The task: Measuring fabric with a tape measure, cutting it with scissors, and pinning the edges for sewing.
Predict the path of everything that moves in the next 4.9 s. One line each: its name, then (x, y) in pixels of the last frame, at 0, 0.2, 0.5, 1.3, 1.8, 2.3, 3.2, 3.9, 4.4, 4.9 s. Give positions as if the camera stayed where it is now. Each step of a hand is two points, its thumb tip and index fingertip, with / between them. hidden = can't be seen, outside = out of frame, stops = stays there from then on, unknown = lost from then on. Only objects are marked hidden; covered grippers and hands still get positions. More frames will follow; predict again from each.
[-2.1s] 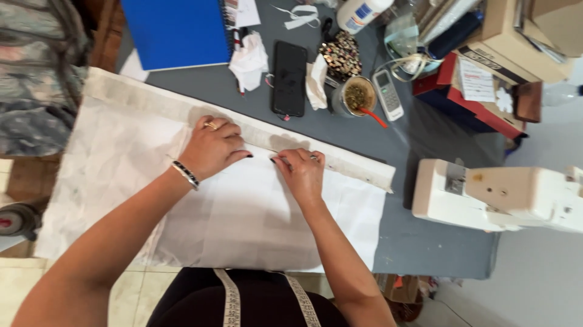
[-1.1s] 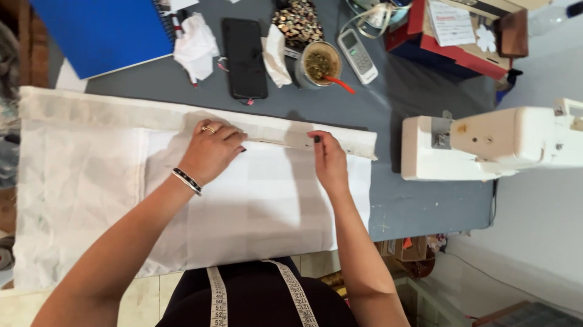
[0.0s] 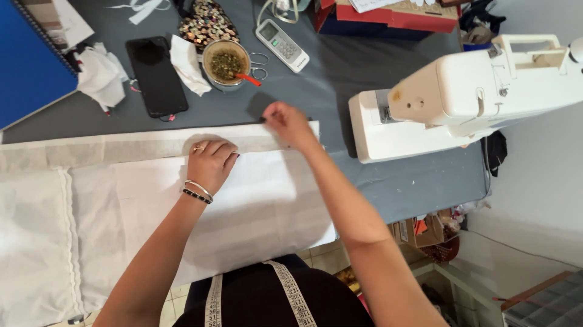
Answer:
white rectangular fabric piece: (232, 209) (229, 208) (226, 206) (242, 206) (261, 198) (261, 196) (268, 200) (269, 200) (291, 204) (287, 207)
large sheer white fabric with folded hem: (109, 213) (119, 210) (130, 205) (143, 192) (149, 186) (149, 184) (155, 185) (160, 182) (174, 183) (169, 187)
left hand: (235, 153)/(235, 149) (264, 154)/(266, 146) (282, 147)/(286, 143) (268, 146)/(267, 143) (266, 120)/(268, 116) (289, 129)/(292, 126) (292, 149)/(301, 147) (307, 161)/(311, 142) (298, 162)/(304, 159) (294, 166)/(300, 158)
right hand: (267, 118)/(267, 113) (292, 108)/(293, 103) (303, 108)/(294, 96) (316, 146)/(312, 154) (326, 157)/(336, 142) (320, 145)/(321, 141) (316, 145)/(318, 141) (317, 149)/(328, 136) (327, 147)/(322, 143) (314, 167)/(316, 158)

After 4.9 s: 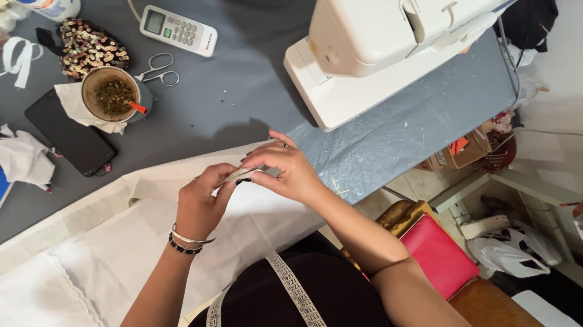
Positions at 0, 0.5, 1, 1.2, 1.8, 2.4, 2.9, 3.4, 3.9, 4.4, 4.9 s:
white rectangular fabric piece: (232, 234) (220, 240) (191, 233) (189, 237) (188, 234) (191, 233) (187, 235) (183, 236) (196, 233) stops
large sheer white fabric with folded hem: (118, 250) (103, 259) (87, 270) (80, 275) (58, 294) (57, 293) (55, 290) (60, 280) (80, 273) (100, 252) (102, 251)
left hand: (233, 180)/(233, 170) (235, 176)/(226, 159) (195, 173)/(191, 159) (195, 170)/(191, 162) (124, 208)/(115, 207) (124, 202)/(111, 201) (110, 215)/(105, 218) (144, 205)/(139, 188) (206, 167)/(200, 161) (199, 169)/(196, 172) (230, 164)/(224, 156)
right hand: (247, 178)/(246, 167) (246, 164)/(245, 159) (250, 143)/(249, 139) (252, 139)/(253, 138) (257, 134)/(259, 134) (260, 129)/(264, 130) (259, 126)/(262, 128) (256, 133)/(259, 136) (258, 132)/(259, 137) (260, 142)/(260, 136) (260, 142)/(260, 136)

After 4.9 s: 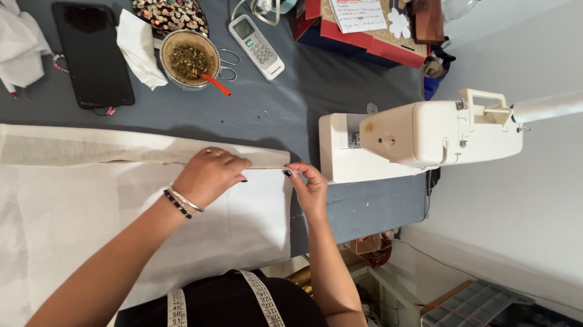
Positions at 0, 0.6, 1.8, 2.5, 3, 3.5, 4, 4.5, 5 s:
white rectangular fabric piece: (182, 227) (174, 227) (172, 229) (169, 237) (167, 237) (167, 236) (171, 234) (171, 233) (165, 233)
large sheer white fabric with folded hem: (68, 204) (49, 208) (64, 210) (42, 222) (41, 223) (39, 225) (31, 219) outside outside
sewing pin: (229, 123) (229, 123) (237, 125) (256, 178) (250, 173) (257, 179) (250, 187) hidden hidden
left hand: (243, 176)/(243, 167) (243, 168)/(242, 173) (241, 170)/(237, 176) (242, 173)/(242, 172) (240, 173)/(240, 173) (242, 175)/(243, 175) (235, 180)/(242, 186) (209, 172)/(217, 164) (172, 170)/(170, 154)
right hand: (286, 172)/(289, 167) (286, 171)/(288, 169) (238, 124)/(240, 121) (263, 182)/(267, 184) (254, 176)/(255, 181) (260, 179)/(261, 178) (250, 190)/(252, 186) (256, 178)/(258, 161) (255, 181)/(259, 165)

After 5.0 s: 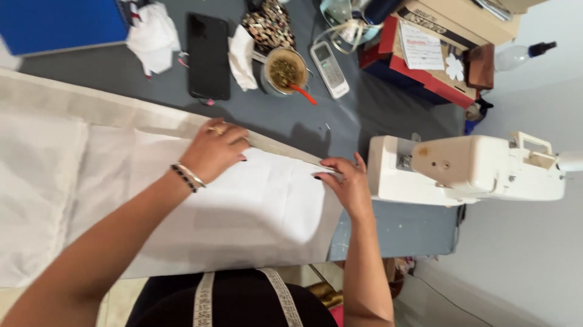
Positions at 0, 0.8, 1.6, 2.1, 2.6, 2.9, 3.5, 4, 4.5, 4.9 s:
large sheer white fabric with folded hem: (109, 173) (110, 179) (104, 170) (97, 174) (96, 175) (97, 176) (99, 178) (100, 172) stops
left hand: (244, 157)/(247, 143) (246, 152)/(247, 149) (183, 141)/(179, 139) (174, 141)/(170, 141) (187, 160)/(179, 162) (192, 153)/(197, 150) (196, 146)/(195, 147) (197, 147)/(205, 128) (199, 148)/(198, 135) (188, 147)/(184, 140)
right hand: (316, 177)/(323, 164) (280, 179)/(290, 148) (274, 162)/(274, 160) (273, 164)/(275, 163) (276, 164)/(276, 162) (275, 165)/(276, 163) (279, 168)/(278, 165) (216, 171)/(211, 139) (205, 152)/(205, 142) (209, 154)/(206, 149)

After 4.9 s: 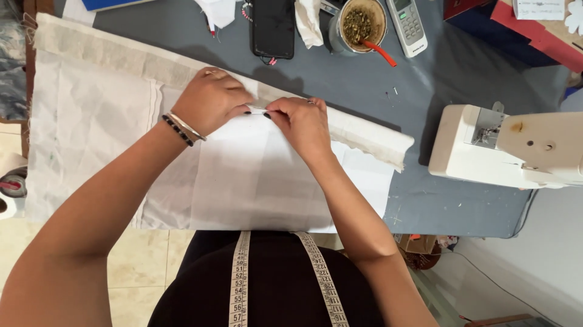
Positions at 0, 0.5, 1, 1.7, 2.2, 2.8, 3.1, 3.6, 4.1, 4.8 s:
left hand: (249, 108)/(245, 101) (254, 111)/(253, 105) (266, 111)/(262, 112) (262, 112)/(262, 113) (248, 109)/(248, 110) (228, 109)/(231, 110) (272, 114)/(269, 102) (263, 110)/(261, 110) (254, 110)/(255, 107) (270, 112)/(267, 109)
right hand: (271, 116)/(269, 111) (277, 118)/(271, 106) (278, 149)/(278, 117) (275, 120)/(276, 115) (277, 120)/(276, 115) (277, 119)/(273, 113) (277, 120)/(273, 115) (275, 131)/(272, 112) (272, 120)/(271, 116) (278, 120)/(276, 115)

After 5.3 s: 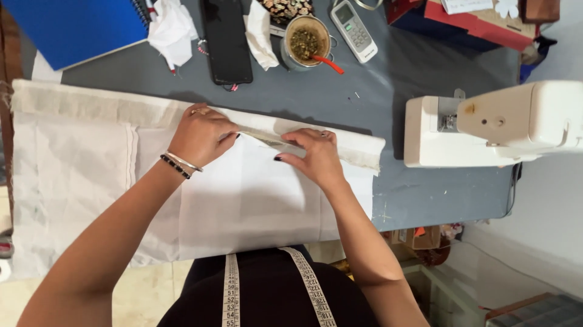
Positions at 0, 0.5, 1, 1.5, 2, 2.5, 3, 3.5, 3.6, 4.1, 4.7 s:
left hand: (234, 133)/(236, 132) (232, 133)/(236, 130) (228, 146)/(230, 123) (202, 134)/(202, 130) (193, 126)/(192, 124) (218, 199)/(227, 194) (190, 164)/(173, 148) (200, 242)/(185, 210) (200, 228)/(193, 205) (257, 146)/(263, 134) (259, 135)/(260, 136)
right hand: (280, 159)/(284, 140) (278, 139)/(277, 135) (251, 134)/(250, 132) (249, 131)/(248, 132) (293, 144)/(288, 123) (298, 170)/(296, 161) (367, 216)/(383, 206) (369, 218)/(374, 216) (368, 204)/(374, 194) (333, 165)/(342, 140) (345, 143)/(344, 140)

